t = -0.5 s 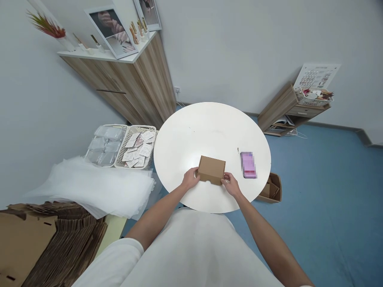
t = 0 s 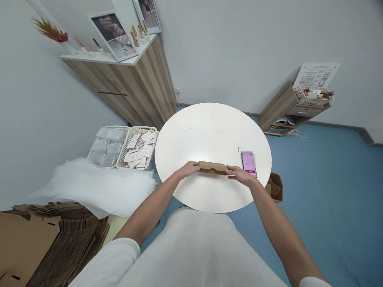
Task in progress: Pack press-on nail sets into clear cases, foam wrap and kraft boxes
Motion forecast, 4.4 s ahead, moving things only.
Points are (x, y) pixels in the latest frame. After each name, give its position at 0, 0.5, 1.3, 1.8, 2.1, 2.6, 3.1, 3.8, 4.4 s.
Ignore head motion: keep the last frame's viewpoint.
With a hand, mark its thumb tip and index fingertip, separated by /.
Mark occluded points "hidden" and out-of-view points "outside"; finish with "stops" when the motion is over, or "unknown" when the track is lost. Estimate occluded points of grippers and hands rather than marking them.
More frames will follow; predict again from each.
small kraft cardboard box: (212, 168) (212, 168) (213, 169) (211, 170) (212, 169) (215, 175) (214, 176) (273, 185) (321, 184)
left hand: (198, 170)/(202, 168) (201, 167)/(201, 164) (201, 166)/(199, 165) (201, 170)/(199, 167) (200, 173)/(200, 168) (206, 182)/(200, 176) (206, 182)/(201, 172) (262, 186)/(259, 174) (301, 188)/(298, 178)
right hand: (227, 170)/(223, 169) (227, 161)/(229, 170) (226, 167)/(223, 166) (225, 171)/(224, 165) (225, 172)/(223, 165) (226, 182)/(227, 178) (225, 181)/(227, 176) (279, 198)/(282, 193) (317, 206)/(321, 203)

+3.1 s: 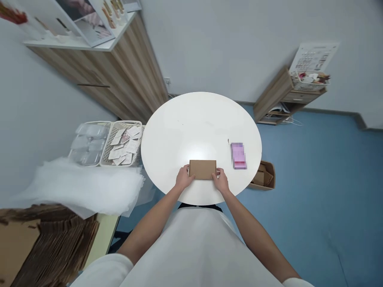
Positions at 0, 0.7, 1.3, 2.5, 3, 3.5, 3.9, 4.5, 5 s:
small kraft cardboard box: (203, 169) (261, 176) (310, 172) hidden hidden hidden hidden hidden hidden
card of pink press-on nails: hidden hidden hidden hidden hidden (128, 147) (131, 151) (124, 150) (154, 160)
left hand: (195, 175)/(190, 166) (250, 178)/(247, 165) (290, 177)/(288, 167) (159, 188)/(156, 183) (128, 175)/(128, 172) (116, 149)/(129, 152) (122, 149)/(133, 152) (112, 153)/(119, 149) (148, 164)/(151, 164)
right hand: (215, 174)/(217, 169) (267, 189)/(271, 183) (305, 194)/(309, 191) (180, 174)/(179, 171) (151, 164)/(151, 162) (133, 154)/(132, 150) (137, 150)/(135, 149) (133, 149)/(128, 148) (159, 159)/(160, 159)

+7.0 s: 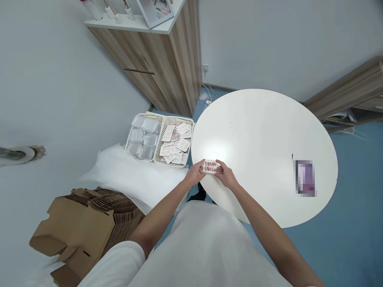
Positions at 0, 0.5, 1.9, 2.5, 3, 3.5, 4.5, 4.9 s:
card of pink press-on nails: (211, 167) (207, 163) (204, 154) stops
clear hinged plastic case: hidden hidden hidden hidden hidden (142, 156) (138, 141) (171, 161)
left hand: (206, 174)/(206, 160) (203, 169)/(202, 156) (201, 162)/(199, 151) (201, 162)/(199, 150) (181, 178)/(180, 170) (139, 161)/(136, 155) (132, 145)/(135, 141) (162, 161)/(161, 154)
right hand: (217, 175)/(216, 162) (211, 169)/(211, 158) (208, 164)/(212, 153) (208, 163)/(212, 152) (203, 172)/(201, 167) (160, 159)/(159, 151) (148, 147)/(147, 139) (178, 163)/(181, 154)

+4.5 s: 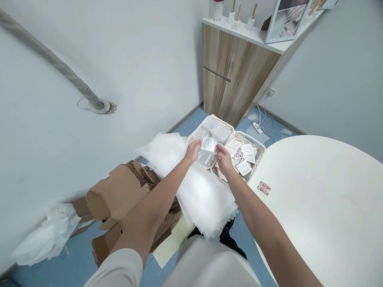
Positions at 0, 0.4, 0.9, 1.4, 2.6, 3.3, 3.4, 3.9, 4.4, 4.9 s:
clear hinged plastic case: (208, 143) (241, 184) (329, 282) outside outside outside outside outside outside outside
left hand: (201, 145)/(202, 141) (233, 180)/(228, 169) (317, 276)/(305, 262) outside/(338, 281) outside outside outside outside outside outside
right hand: (217, 155)/(217, 145) (251, 192)/(252, 182) outside/(354, 281) outside outside outside outside outside outside outside

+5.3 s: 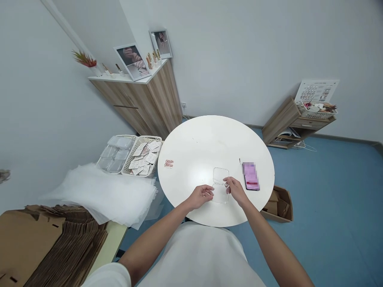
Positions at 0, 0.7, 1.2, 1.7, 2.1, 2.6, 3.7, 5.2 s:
clear hinged plastic case: (221, 187) (217, 183) (215, 190) (215, 188) (214, 187) (214, 183) stops
left hand: (214, 198)/(214, 191) (211, 194)/(210, 186) (210, 196)/(208, 192) (210, 200)/(207, 192) (210, 200)/(208, 192) (210, 199)/(207, 189) (166, 189)/(167, 184) (168, 173)/(172, 162)
right hand: (228, 178)/(223, 182) (225, 192)/(224, 184) (223, 198)/(222, 192) (221, 199)/(222, 191) (220, 200)/(221, 192) (219, 198)/(221, 190) (189, 193)/(188, 189) (176, 174)/(178, 162)

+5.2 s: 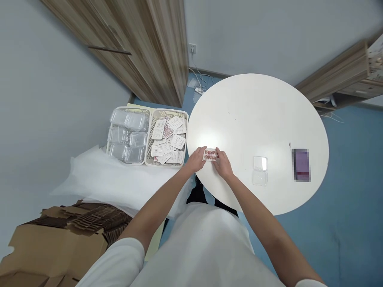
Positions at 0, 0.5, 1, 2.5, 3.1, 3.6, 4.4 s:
card of pink press-on nails: (210, 155) (245, 177) (262, 178) (258, 178) (269, 185) (278, 193) (281, 192)
clear hinged plastic case: (260, 171) (260, 171) (260, 171) (258, 172) (270, 179) (277, 185) (280, 191)
left hand: (204, 160)/(208, 147) (237, 182)/(243, 167) (256, 186)/(258, 172) (251, 183)/(249, 173) (264, 187)/(258, 178) (275, 198)/(263, 181) (269, 189)/(267, 185)
right hand: (214, 162)/(216, 148) (248, 183)/(252, 169) (265, 187)/(266, 172) (266, 185)/(263, 173) (279, 195)/(276, 179) (292, 182)/(281, 173) (295, 190)/(286, 183)

